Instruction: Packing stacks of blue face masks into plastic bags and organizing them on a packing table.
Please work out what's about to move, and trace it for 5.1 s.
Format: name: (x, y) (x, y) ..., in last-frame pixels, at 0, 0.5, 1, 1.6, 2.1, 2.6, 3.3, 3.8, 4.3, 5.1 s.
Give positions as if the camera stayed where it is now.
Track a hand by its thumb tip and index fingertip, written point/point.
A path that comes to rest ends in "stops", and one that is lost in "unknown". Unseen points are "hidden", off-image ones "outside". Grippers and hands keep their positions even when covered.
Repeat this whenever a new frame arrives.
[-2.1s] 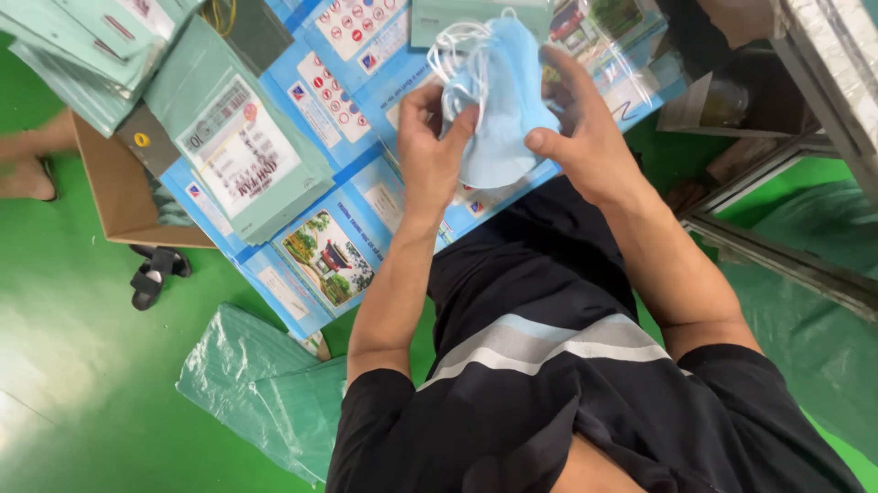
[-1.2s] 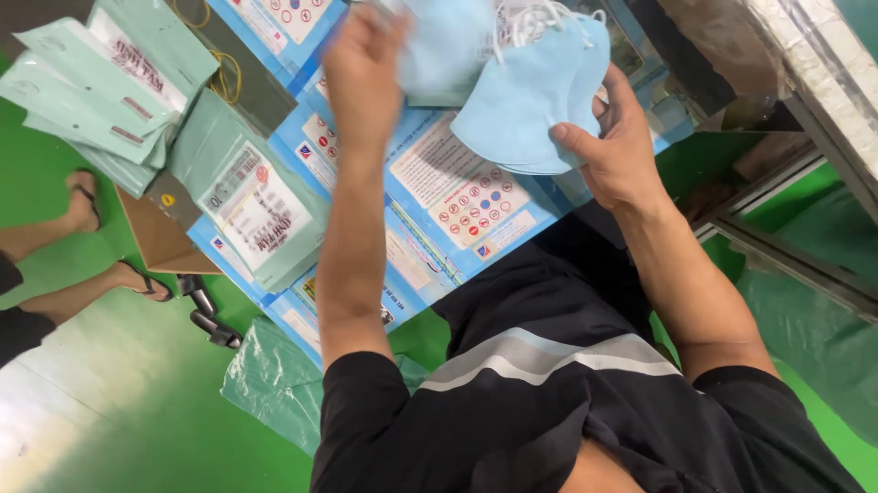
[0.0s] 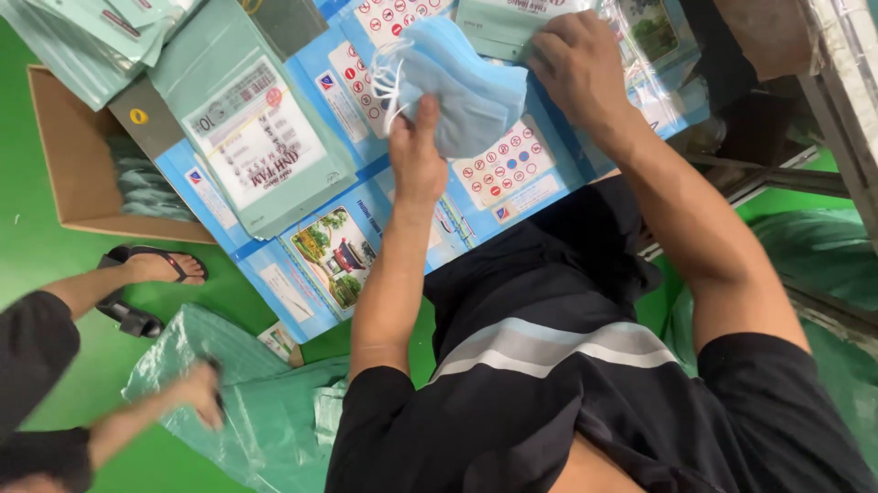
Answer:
stack of blue face masks: (456, 89) (496, 73) (510, 119) (550, 131) (580, 96) (600, 104) hidden hidden hidden hidden
green printed plastic bag: (513, 22) (539, 11) (509, 40) (647, 35) (659, 51) (617, 92) (655, 187) (682, 183) (741, 180) hidden
left hand: (432, 104)/(435, 83) (466, 76)/(459, 52) (495, 92)/(478, 81) (498, 120)/(494, 87) (506, 117)/(511, 117) (522, 117)/(526, 113) (578, 173)/(585, 143) (571, 177)/(596, 162) (577, 172)/(606, 153) unknown
right hand: (535, 63)/(540, 45) (522, 66)/(530, 54) (538, 63)/(543, 67) (579, 98)/(579, 67) (563, 118)/(575, 86) (535, 173)/(531, 160) (620, 170)/(631, 162) (643, 183)/(637, 164) (678, 174)/(683, 159) outside

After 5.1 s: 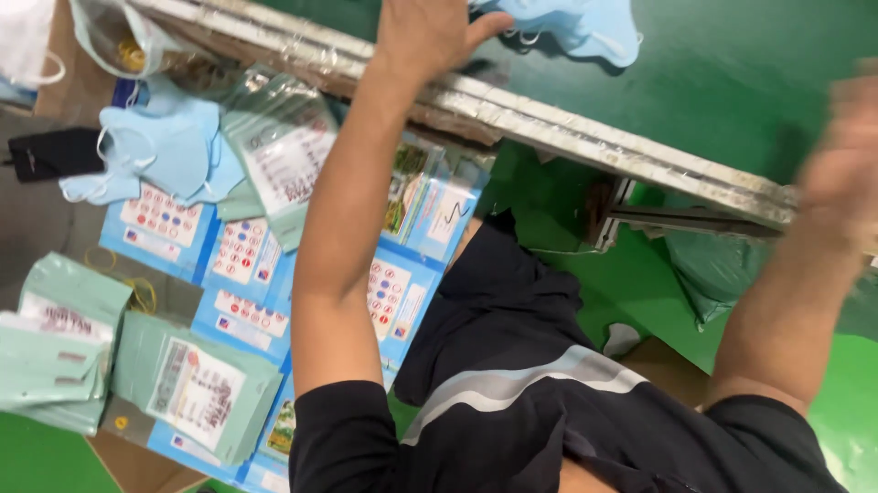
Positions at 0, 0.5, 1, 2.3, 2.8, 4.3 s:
stack of blue face masks: hidden hidden (577, 11) (274, 269) (317, 290) (337, 261)
green printed plastic bag: (284, 157) (284, 157) (284, 157) (284, 157) (284, 157) (285, 226)

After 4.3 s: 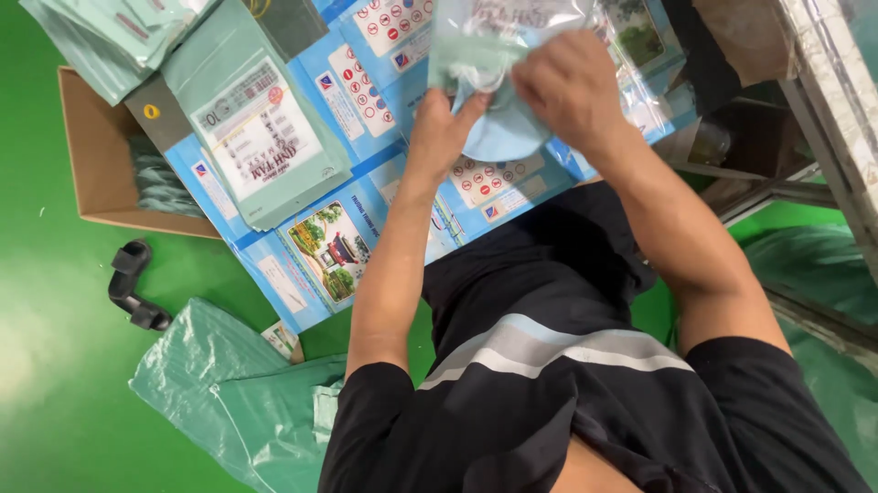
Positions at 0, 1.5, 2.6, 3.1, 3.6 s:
stack of blue face masks: (502, 118) hidden hidden hidden (695, 186)
green printed plastic bag: (505, 38) (595, 165) (584, 183) (636, 179) (763, 172)
left hand: (484, 94)/(472, 82) (555, 163)/(559, 137) (550, 165)/(548, 154) (568, 166)/(571, 159) (648, 123)/(644, 111)
right hand: (522, 67)/(532, 68) (578, 138)/(600, 105) (585, 149)/(597, 136) (656, 147)/(673, 130) (770, 138)/(768, 129)

